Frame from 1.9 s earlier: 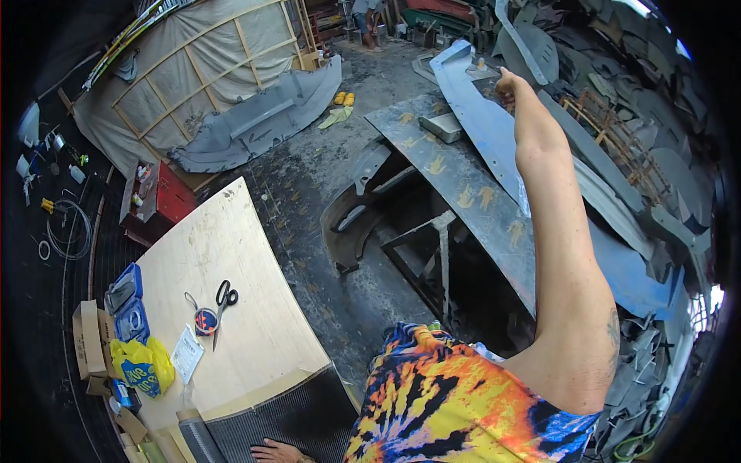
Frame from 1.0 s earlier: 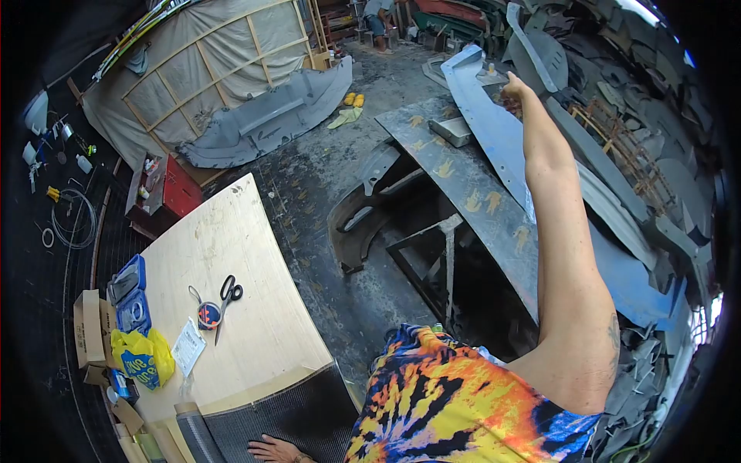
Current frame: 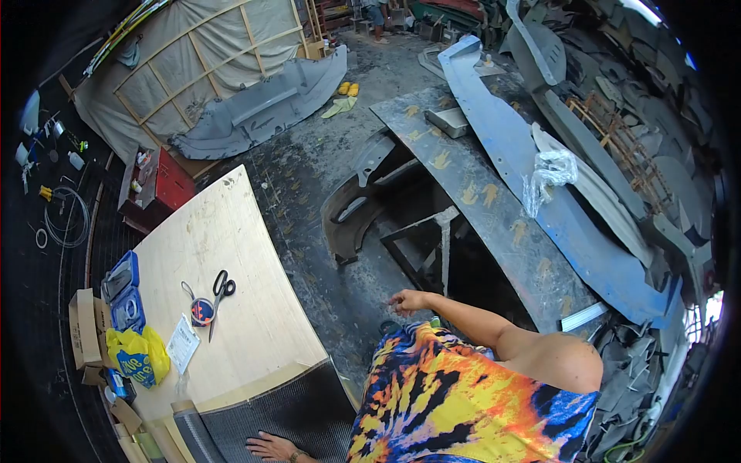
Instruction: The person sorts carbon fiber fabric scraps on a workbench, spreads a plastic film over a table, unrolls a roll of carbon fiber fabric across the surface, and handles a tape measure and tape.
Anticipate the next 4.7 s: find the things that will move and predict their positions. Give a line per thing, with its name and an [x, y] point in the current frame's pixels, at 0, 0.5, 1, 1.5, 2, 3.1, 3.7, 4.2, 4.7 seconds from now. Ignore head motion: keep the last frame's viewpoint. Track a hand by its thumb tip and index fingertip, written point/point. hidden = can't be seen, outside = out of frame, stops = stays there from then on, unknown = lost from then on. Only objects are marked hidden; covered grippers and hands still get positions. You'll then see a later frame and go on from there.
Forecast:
left hand: [263, 433]/[249, 440] [263, 436]/[250, 445] [264, 437]/[250, 446] [265, 437]/[252, 447] [266, 438]/[253, 448] [264, 438]/[251, 446] [311, 399]/[292, 412] [357, 361]/[330, 372] [374, 376]/[364, 395]
right hand: [393, 311]/[388, 304] [429, 316]/[427, 316] [420, 315]/[418, 312] [421, 317]/[420, 316] [420, 316]/[419, 318] [421, 319]/[420, 319] [449, 275]/[447, 278] [322, 303]/[328, 303] [294, 325]/[297, 327]

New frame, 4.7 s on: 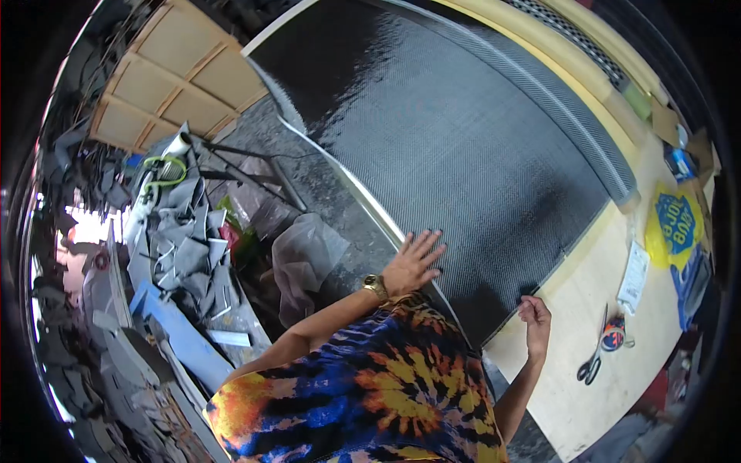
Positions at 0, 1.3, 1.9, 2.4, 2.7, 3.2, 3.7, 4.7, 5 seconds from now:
roll of carbon fiber fabric: [463, 133] [460, 68] [444, 63] [454, 70] [442, 79] [418, 76] [417, 65] [390, 64] [361, 28]
left hand: [438, 264]/[443, 237] [354, 92]/[363, 98] [347, 97]/[353, 99] [355, 128]/[360, 132] [330, 121]/[330, 126] [285, 112]/[291, 115] [260, 122]/[269, 123] [280, 51]/[292, 56] [297, 1]/[330, 7]
right hand: [529, 299]/[526, 296] [575, 304]/[571, 314] [546, 338]/[538, 342] [492, 324]/[484, 327] [573, 230]/[569, 224] [585, 131]/[583, 138] [592, 104]/[582, 106] [612, 106]/[614, 107] [425, 163]/[487, 163]

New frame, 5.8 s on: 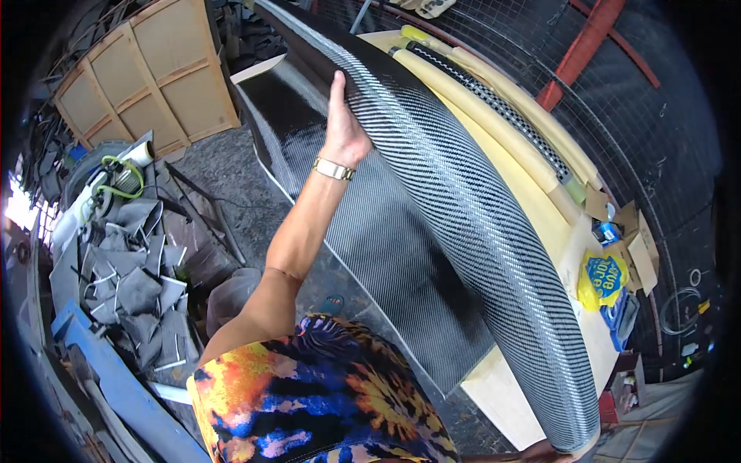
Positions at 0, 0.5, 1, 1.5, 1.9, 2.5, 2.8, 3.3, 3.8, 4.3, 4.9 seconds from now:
roll of carbon fiber fabric: [434, 191] [424, 274] [455, 304] [384, 276] [401, 280] [533, 421] [453, 417] [340, 292] [353, 232] [356, 160] [405, 224]
left hand: [343, 74]/[380, 75] [237, 99]/[300, 87] [227, 115]/[301, 92] [297, 186]/[327, 178] [315, 169]/[337, 166] [251, 98]/[277, 90] [196, 111]/[227, 104] [202, 120]/[230, 116] [231, 96]/[263, 97] [318, 90]/[339, 101] [378, 165]/[375, 169]
right hand: [590, 450]/[597, 437] outside/[568, 449] outside/[581, 458] [537, 441]/[542, 425] [526, 448]/[534, 435] outside outside outside [535, 437]/[536, 424] [551, 352]/[548, 339] [553, 336]/[545, 334]

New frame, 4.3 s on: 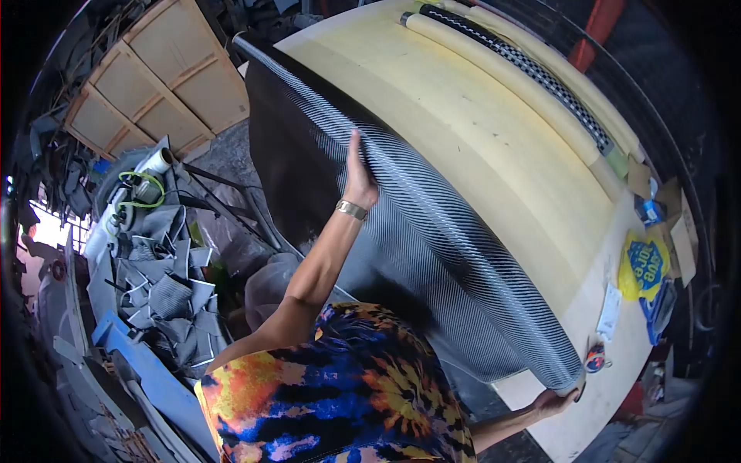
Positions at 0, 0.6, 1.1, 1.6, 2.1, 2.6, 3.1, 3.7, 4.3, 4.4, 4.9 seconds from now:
roll of carbon fiber fabric: [411, 214] [461, 254] [477, 225] [472, 204] [461, 200] [450, 239] [427, 264] [394, 240] [391, 256] [389, 256] [387, 294]
left hand: [355, 132]/[383, 135] [434, 211]/[429, 204] [352, 277]/[353, 270] [325, 326]/[328, 327] [332, 338]/[333, 341] [345, 299]/[343, 291] [341, 202]/[324, 190] [342, 160]/[325, 167] [313, 152]/[337, 151] [310, 153]/[332, 153] [259, 157]/[285, 154]
right hand: [579, 394]/[581, 378] [590, 355]/[583, 351] [560, 262]/[577, 251] [579, 234]/[592, 228] [577, 238]/[589, 232] [541, 285]/[564, 273] [473, 342]/[496, 327] [551, 399]/[542, 404] [546, 439]/[545, 430] [541, 446]/[541, 437] outside/[559, 456]

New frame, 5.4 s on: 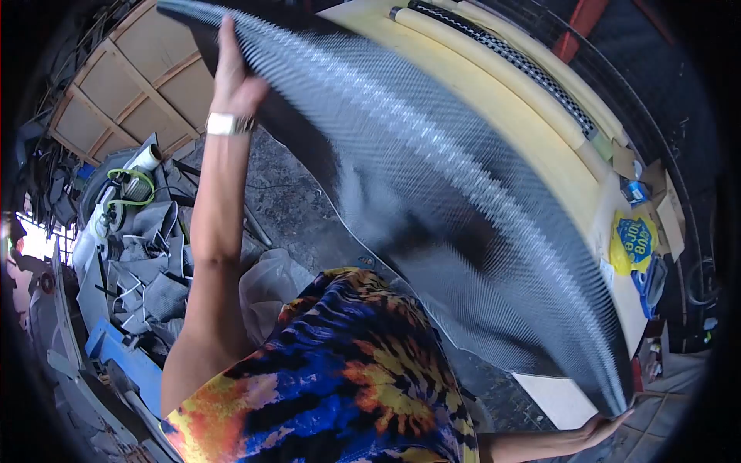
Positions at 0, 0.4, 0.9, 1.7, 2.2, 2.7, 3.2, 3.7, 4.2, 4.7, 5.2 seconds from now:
roll of carbon fiber fabric: [440, 168] [485, 135] [457, 157] [483, 211] [451, 135] stops
blue and orange tape measure: [597, 330] [597, 330] [597, 330] [597, 330] [597, 330] [597, 330] [597, 330] [597, 330] [588, 296] [608, 251] [467, 216]
black-handled scissors: [582, 353] [582, 353] [582, 353] [582, 353] [582, 353] [582, 353] [582, 353] [576, 331] [576, 306] [576, 306] [573, 301]
white tape roll: hidden hidden hidden [589, 357] [589, 357] [589, 357] [589, 357] [589, 357] [589, 357] [589, 357] [557, 304]
left hand: [232, 18]/[263, 13] outside [420, 33]/[434, 41] [394, 56]/[393, 67] [390, 256]/[383, 272] [349, 321]/[349, 325] [343, 271]/[345, 276] [339, 288]/[342, 290] [324, 296]/[319, 297] [497, 169]/[516, 194] [390, 163]/[447, 184]
right hand: [631, 410]/[628, 397] [656, 327]/[651, 316] [624, 292]/[622, 285] [621, 273]/[616, 272] [619, 327]/[620, 323] [561, 407]/[561, 400] [582, 303]/[598, 303] [559, 315]/[575, 311] [580, 294]/[590, 294] [535, 244]/[564, 228] [568, 310]/[575, 309]

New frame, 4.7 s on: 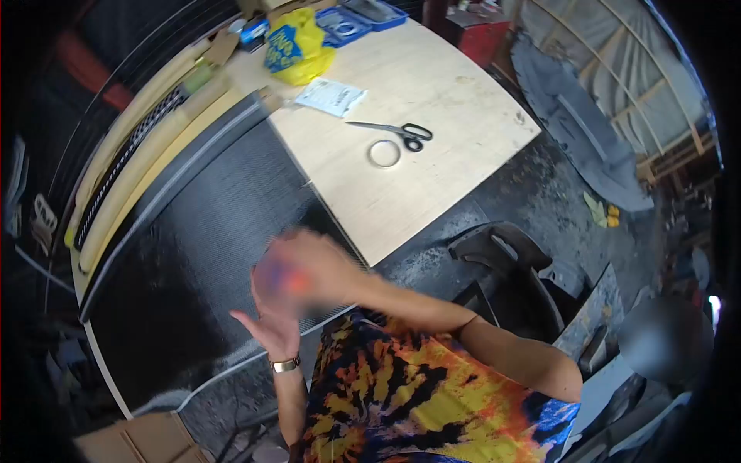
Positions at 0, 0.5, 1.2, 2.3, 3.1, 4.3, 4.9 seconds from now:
blue and orange tape measure: [285, 279] [267, 370] [218, 420] [274, 331] [251, 325] [143, 366] [132, 310]
black-handled scissors: [399, 132] [393, 137] [451, 173] [343, 287] [316, 297] [223, 407] [164, 351]
white tape roll: [383, 153] [390, 156] [461, 162] [308, 290] [260, 305] [198, 394] [165, 370]
left hand: [235, 312]/[257, 278] [238, 388]/[249, 349] [216, 446]/[190, 403] [290, 369]/[234, 341] [254, 366]/[215, 342] [161, 358]/[142, 344] [147, 304]/[132, 285]
right hand: [292, 291]/[283, 246] [400, 150]/[401, 139] [448, 161]/[442, 156] [300, 278]/[284, 275] [262, 286]/[259, 287] [198, 386]/[198, 386] [174, 373]/[167, 356]

